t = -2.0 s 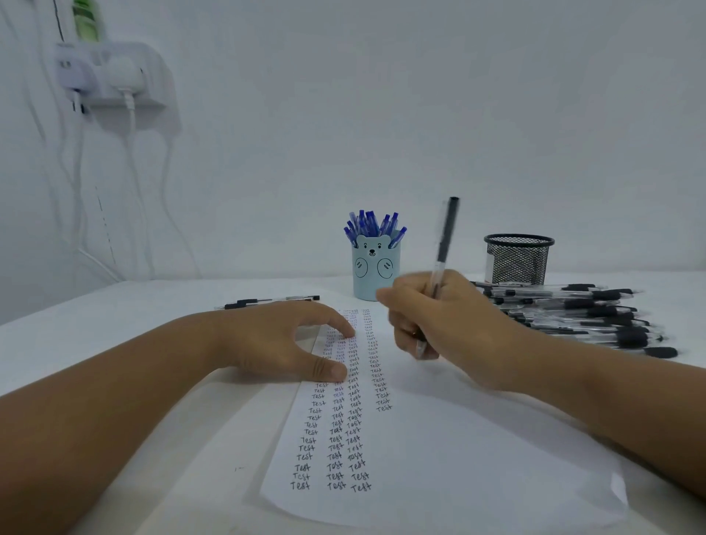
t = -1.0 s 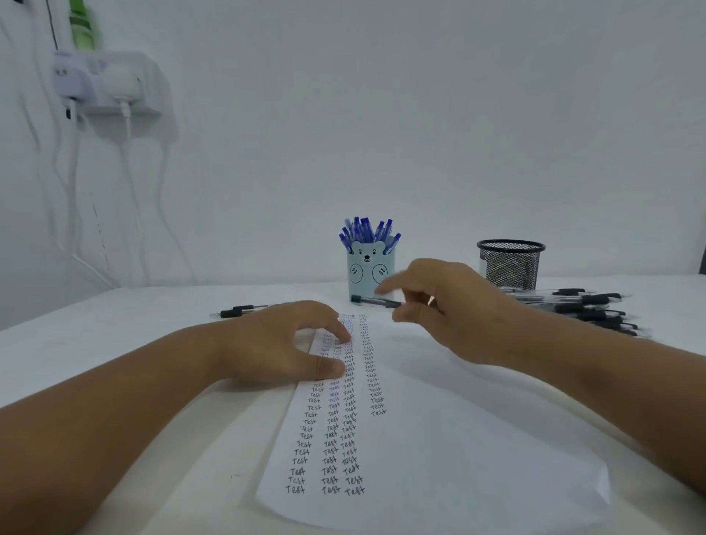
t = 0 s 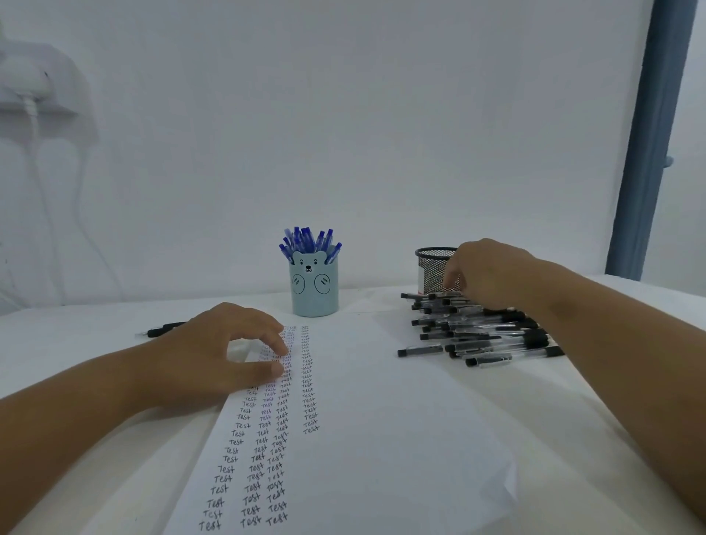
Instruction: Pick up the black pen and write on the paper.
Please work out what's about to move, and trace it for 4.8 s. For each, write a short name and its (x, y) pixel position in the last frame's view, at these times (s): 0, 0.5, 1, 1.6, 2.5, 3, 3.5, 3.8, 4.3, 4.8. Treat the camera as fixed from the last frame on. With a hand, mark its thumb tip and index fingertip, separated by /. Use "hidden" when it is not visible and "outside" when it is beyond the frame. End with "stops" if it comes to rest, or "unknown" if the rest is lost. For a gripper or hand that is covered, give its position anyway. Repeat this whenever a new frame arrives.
black pen with clear barrel: (191, 329) (191, 329) (191, 329) (185, 328) (172, 296) (185, 303) (226, 287) (279, 304) (349, 297) (344, 333)
left hand: (284, 371)/(296, 343) (254, 331)/(258, 317) (216, 330)/(224, 310) (219, 318)/(226, 323) (136, 246)/(146, 277) (146, 256)/(151, 277) (181, 258)/(210, 267) (229, 275)/(265, 289) (275, 364)/(282, 345) (275, 399)/(286, 361)
right hand: (472, 282)/(441, 285) (337, 325)/(326, 322) (295, 374)/(286, 362) (294, 375)/(286, 363) (294, 374)/(286, 362) (294, 374)/(284, 361) (306, 334)/(318, 327) (301, 319)/(301, 304) (338, 310)/(343, 321) (268, 390)/(304, 384)

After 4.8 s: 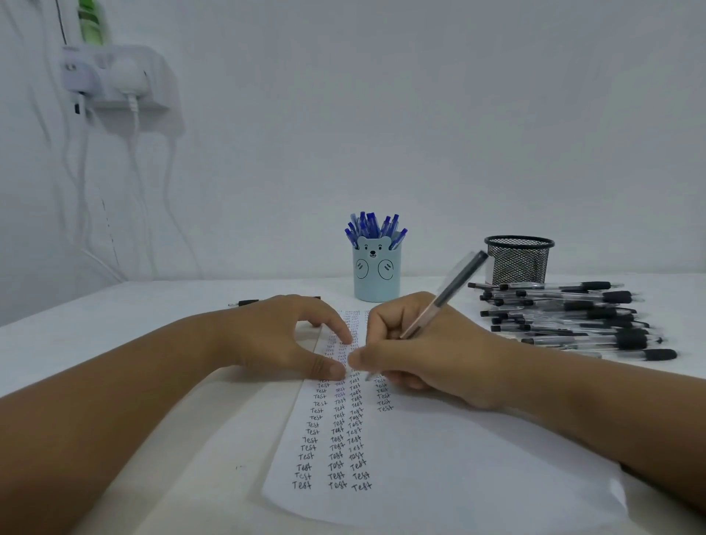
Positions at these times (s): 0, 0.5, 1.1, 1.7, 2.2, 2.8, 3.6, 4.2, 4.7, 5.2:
black pen with clear barrel: (428, 314) (421, 322) (413, 331) (414, 333) (416, 329) (416, 329) (416, 329) (417, 328) (416, 328) (452, 267)
right hand: (345, 366)/(379, 364) (343, 377)/(398, 377) (363, 383)/(401, 383) (360, 383)/(401, 385) (365, 379)/(407, 374) (370, 381)/(411, 372) (371, 380)/(410, 374) (375, 380)/(415, 369) (375, 378)/(416, 369) (385, 272)/(407, 300)

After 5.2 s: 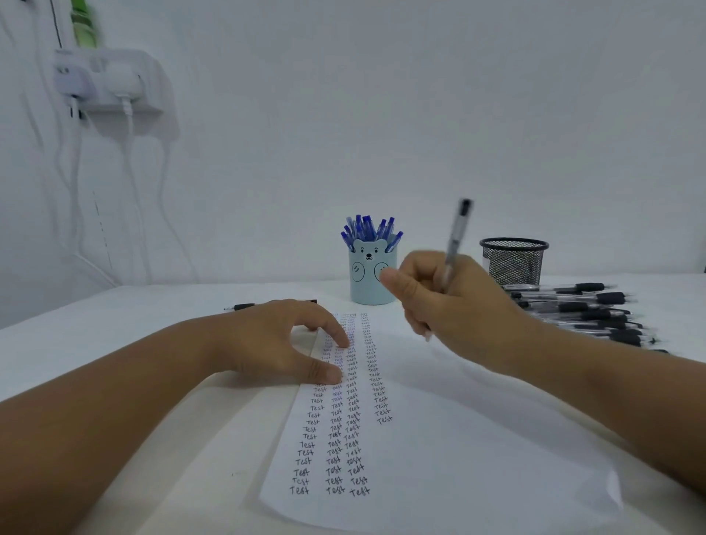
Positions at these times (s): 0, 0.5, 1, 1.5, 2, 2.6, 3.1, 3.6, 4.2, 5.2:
black pen with clear barrel: (448, 270) (408, 292) (408, 294) (473, 262) (561, 285) (555, 283) stops
black pen with clear barrel: (271, 304) (271, 304) (271, 304) (271, 304) (271, 304) (271, 304) (271, 304) (266, 304) (263, 267) (338, 290)
left hand: (343, 378)/(351, 344) (344, 379)/(353, 344) (345, 376)/(355, 342) (351, 358)/(351, 339) (355, 341)/(361, 338) (350, 332)/(351, 326) (274, 311)/(268, 289) (267, 298)/(266, 307) (225, 201)/(247, 274) (299, 252)/(347, 285)
right hand: (382, 276)/(404, 304) (393, 289)/(392, 301) (393, 290)/(385, 295) (457, 260)/(437, 254) (554, 275)/(516, 282) (435, 295)/(422, 290) (359, 352)/(358, 351) (357, 354)/(356, 352) (357, 352)/(355, 353) (363, 309)/(368, 309)

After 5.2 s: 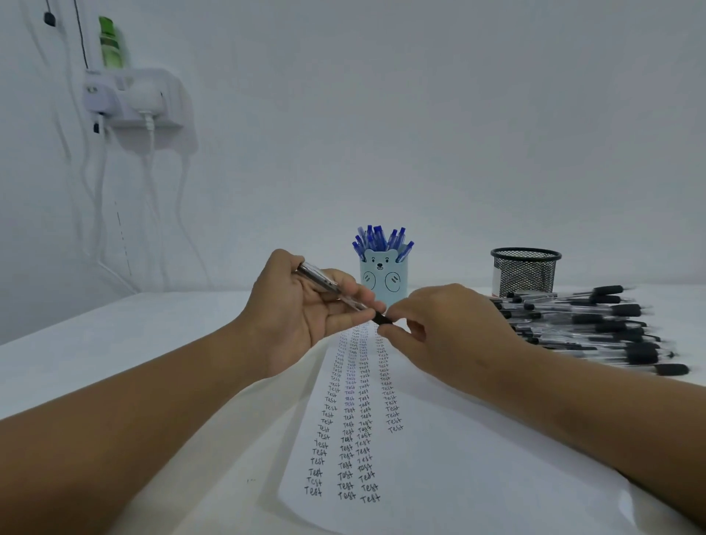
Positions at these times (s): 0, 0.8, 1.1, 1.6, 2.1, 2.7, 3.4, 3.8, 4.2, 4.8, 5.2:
black pen with clear barrel: (351, 300) (463, 298) (442, 324) (426, 343) (421, 347) (422, 349) (426, 346) stops
left hand: (312, 262)/(359, 295) (360, 391)/(369, 354) (356, 401)/(369, 354) stops
right hand: (374, 319)/(379, 318) (385, 306)/(408, 331) (350, 369)/(400, 382) (368, 395)/(416, 391) (374, 396)/(414, 396) (372, 399)/(414, 402) (378, 397)/(422, 392) (380, 398)/(423, 391) (391, 396)/(428, 394) (381, 397)/(424, 390) (385, 398)/(424, 389)

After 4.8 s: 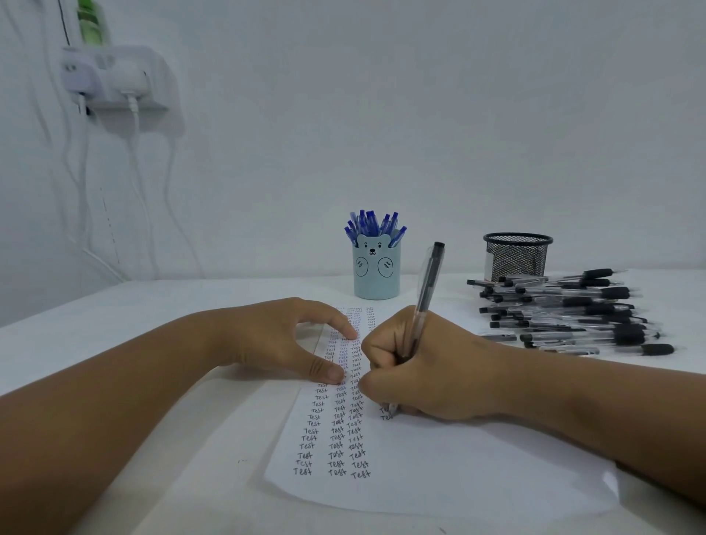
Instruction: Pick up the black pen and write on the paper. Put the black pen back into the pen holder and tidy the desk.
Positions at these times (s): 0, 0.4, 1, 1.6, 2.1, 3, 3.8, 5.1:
black pen with clear barrel: (418, 327) (417, 326) (417, 325) (415, 283) (411, 299) (558, 295) hidden hidden
light blue bear cup of blue pens: (376, 267) (376, 267) (376, 267) (376, 267) (376, 267) (376, 267) (376, 267) (360, 287)
left hand: (342, 385)/(359, 340) (343, 384)/(359, 340) (344, 383)/(359, 340) (343, 380)/(359, 338) (345, 374)/(361, 335) (364, 342)/(360, 327) (369, 280)/(336, 258) (347, 258)/(322, 265)
right hand: (372, 379)/(414, 371) (376, 380)/(414, 370) (378, 376)/(417, 369) (398, 284)/(411, 298) (400, 296)/(396, 301) (552, 295)/(526, 288) (388, 271)/(409, 242) (370, 278)/(389, 261)

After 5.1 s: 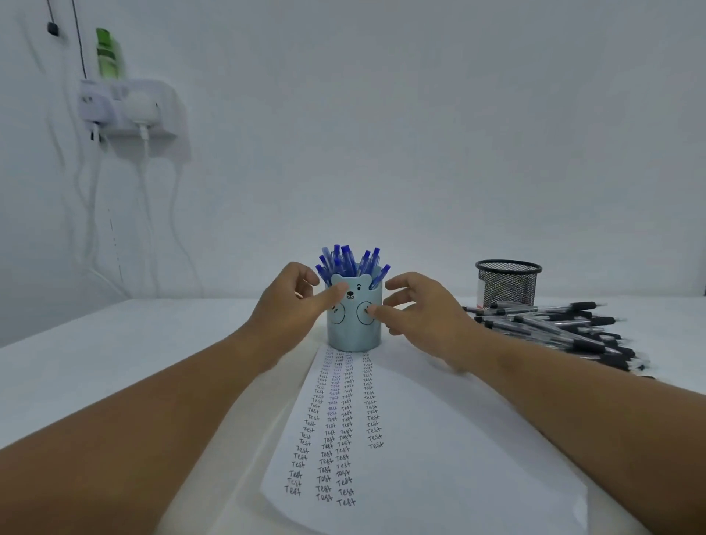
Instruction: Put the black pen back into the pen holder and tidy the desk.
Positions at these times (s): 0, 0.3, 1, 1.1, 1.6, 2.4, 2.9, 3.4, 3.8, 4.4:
black mesh pen holder: (507, 287) (507, 287) (506, 282) (509, 283) (512, 255) (458, 289) (442, 304) (445, 307) (443, 306) (480, 294)
small bunch of black pens: hidden hidden hidden hidden hidden (565, 329) (558, 325) (562, 314) (563, 280) (550, 251)
left hand: (343, 284)/(318, 290) (394, 256)/(376, 263) (523, 274)/(481, 255) (522, 277)/(496, 274) (527, 236)/(505, 222) (493, 304)/(439, 233) (471, 319)/(421, 246) (472, 323)/(423, 247) (472, 324)/(423, 247) (512, 329)/(468, 236)
right hand: (364, 304)/(383, 286) (426, 272)/(437, 262) (528, 281)/(523, 260) (532, 282)/(524, 261) (538, 253)/(541, 219) (512, 281)/(508, 246) (515, 331)/(508, 324) (518, 310)/(534, 316) (541, 273)/(531, 264) (536, 227)/(524, 232)

